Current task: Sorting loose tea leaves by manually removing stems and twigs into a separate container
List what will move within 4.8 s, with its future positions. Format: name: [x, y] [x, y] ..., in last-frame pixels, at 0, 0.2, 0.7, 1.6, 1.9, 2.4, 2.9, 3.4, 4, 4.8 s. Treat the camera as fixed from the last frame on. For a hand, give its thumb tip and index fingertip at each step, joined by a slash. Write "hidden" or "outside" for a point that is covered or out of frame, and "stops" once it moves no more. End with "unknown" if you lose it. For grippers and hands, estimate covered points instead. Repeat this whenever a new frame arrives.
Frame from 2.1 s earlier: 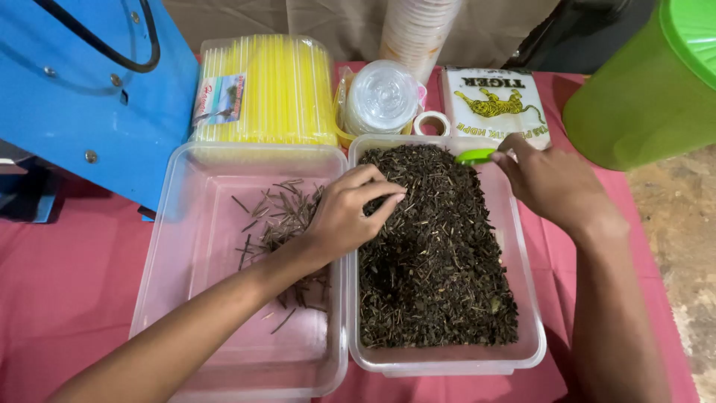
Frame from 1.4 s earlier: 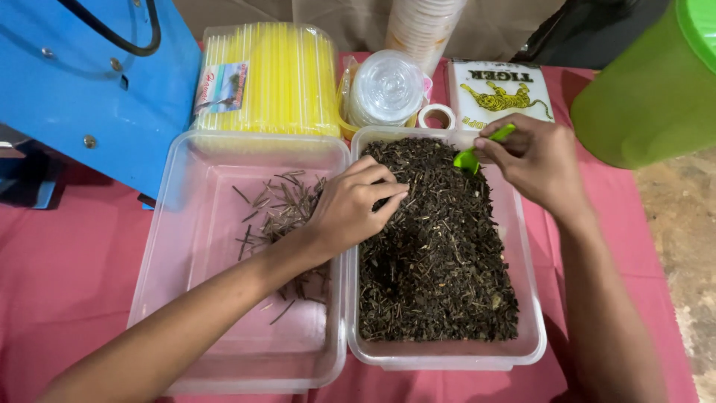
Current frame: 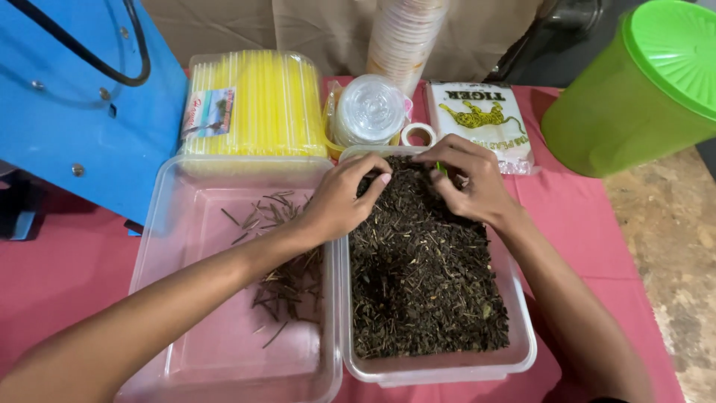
left hand: [386, 177]/[391, 175] [386, 180]/[393, 176] [384, 185]/[399, 173] [386, 191]/[404, 167] [373, 186]/[394, 173] [389, 212]/[375, 210] [384, 207]/[386, 203] [389, 208]/[388, 206] [393, 198]/[400, 193] [398, 196]/[406, 191]
right hand: [428, 172]/[416, 162] [431, 181]/[408, 164] [430, 179]/[414, 166] [422, 190]/[411, 180] [412, 207]/[399, 195] [443, 190]/[437, 190] [427, 216]/[436, 206] [428, 197]/[435, 195] [424, 180]/[418, 173] [413, 200]/[408, 195]

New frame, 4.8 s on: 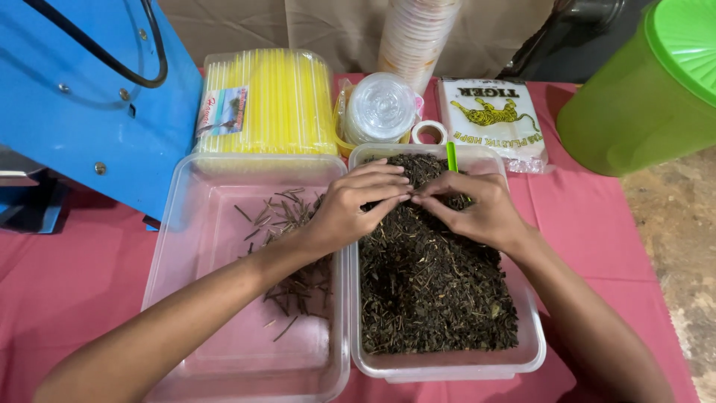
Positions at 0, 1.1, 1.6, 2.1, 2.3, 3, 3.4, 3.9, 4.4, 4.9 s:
left hand: [405, 197]/[414, 192] [395, 193]/[409, 188] [392, 191]/[408, 187] [392, 188]/[410, 177] [389, 189]/[407, 181] [396, 198]/[411, 190] [397, 191]/[407, 178] [401, 189]/[410, 181] [405, 198]/[412, 190] [407, 201]/[414, 192]
right hand: [421, 201]/[416, 196] [438, 183]/[425, 167] [433, 185]/[431, 177] [453, 178]/[440, 165] [449, 182]/[435, 170] [430, 193]/[425, 184] [414, 196]/[409, 191] [410, 197]/[403, 187] [410, 200]/[405, 188] [406, 203]/[405, 194]

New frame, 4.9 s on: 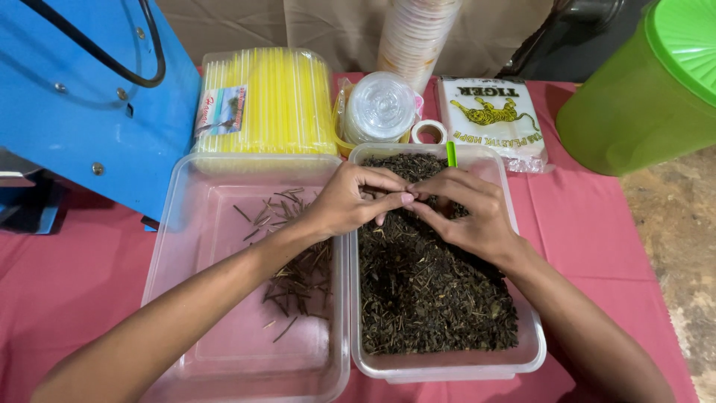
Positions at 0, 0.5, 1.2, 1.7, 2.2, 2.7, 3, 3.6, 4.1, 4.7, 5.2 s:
green plastic scoop: [452, 157] [452, 157] [453, 154] [476, 159] [457, 151] [475, 165] [471, 174] [468, 164] [440, 154] [432, 171] [447, 152]
left hand: [409, 201]/[416, 192] [400, 191]/[410, 183] [395, 184]/[402, 174] [393, 195]/[401, 181] [399, 196]/[405, 183] [395, 192]/[403, 180] [398, 191]/[408, 178] [401, 197]/[408, 187] [395, 184]/[399, 172] [400, 188]/[402, 176] [390, 173]/[394, 161]
right hand: [408, 203]/[407, 193] [436, 189]/[427, 167] [455, 173]/[471, 178] [474, 160]/[470, 164] [475, 146]/[475, 138] [478, 151]/[481, 145] [470, 161]/[469, 164] [469, 161]/[462, 158] [460, 153]/[457, 146] [434, 173]/[423, 170] [450, 160]/[459, 111]

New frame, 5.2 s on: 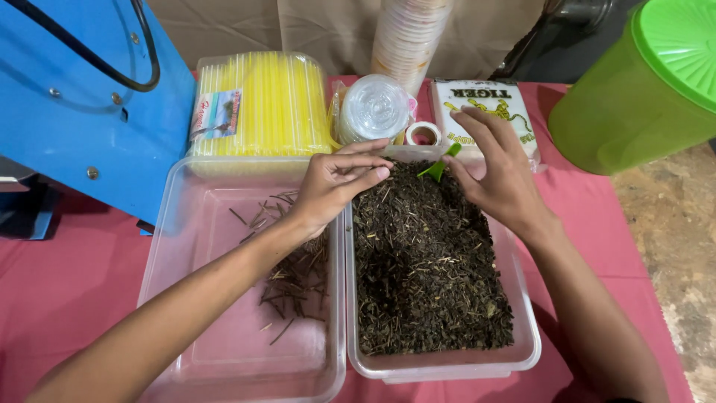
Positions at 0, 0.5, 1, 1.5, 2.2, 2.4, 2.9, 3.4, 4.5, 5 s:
left hand: [387, 174]/[391, 162] [372, 158]/[373, 149] [376, 162]/[376, 154] [386, 184]/[393, 178] [385, 174]/[390, 166] [382, 174]/[388, 167] [381, 179]/[389, 173] [385, 180]/[394, 175] [396, 192]/[407, 185] [392, 197]/[411, 190]
right hand: [446, 160]/[454, 112] [421, 165]/[400, 164] [389, 205]/[377, 196] [443, 195]/[437, 195] [417, 241]/[400, 223] [444, 209]/[428, 195] [376, 260]/[363, 200] [368, 244]/[366, 212] [449, 204]/[440, 191] [448, 201]/[442, 194]

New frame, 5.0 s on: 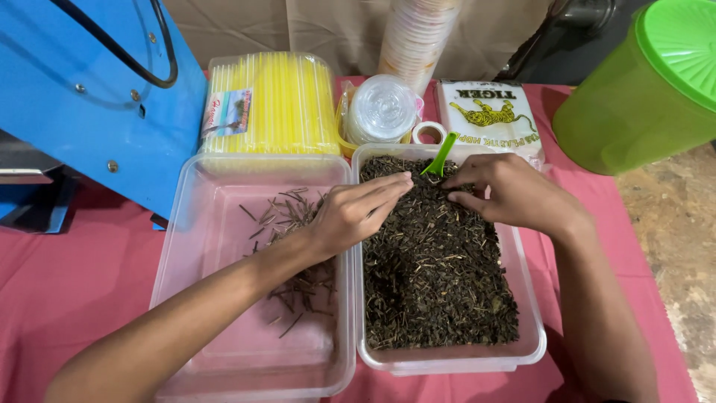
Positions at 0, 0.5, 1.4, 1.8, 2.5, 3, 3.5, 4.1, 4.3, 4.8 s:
left hand: [398, 193]/[417, 186] [400, 195]/[414, 187] [402, 196]/[415, 190] [401, 191]/[414, 183] [401, 191]/[407, 159] [401, 193]/[408, 157] [402, 192]/[409, 156] [401, 192]/[410, 156] [400, 185]/[407, 147] [399, 192]/[408, 153]
right hand: [453, 198]/[446, 191] [445, 188]/[439, 186] [426, 197]/[415, 186] [418, 199]/[409, 191] [413, 187]/[408, 186] [412, 185]/[405, 186] [410, 189]/[402, 181] [406, 191]/[396, 181] [420, 187]/[401, 172] [413, 186]/[400, 167]

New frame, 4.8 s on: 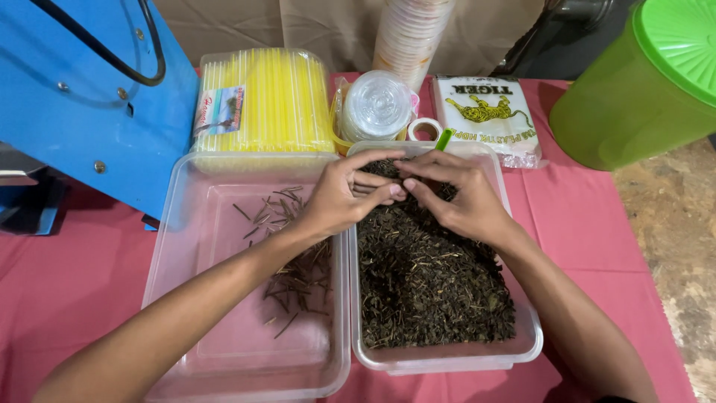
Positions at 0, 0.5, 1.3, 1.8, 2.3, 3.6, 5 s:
left hand: [395, 190]/[404, 150] [399, 194]/[408, 166] [400, 193]/[413, 183] [401, 193]/[411, 185] [395, 192]/[405, 184] [390, 183]/[398, 176] [396, 195]/[406, 186]
right hand: [409, 184]/[396, 165] [409, 188]/[404, 182] [410, 184]/[406, 179] [409, 186]/[405, 182] [409, 188]/[405, 182] [439, 205]/[435, 198] [420, 198]/[412, 196]

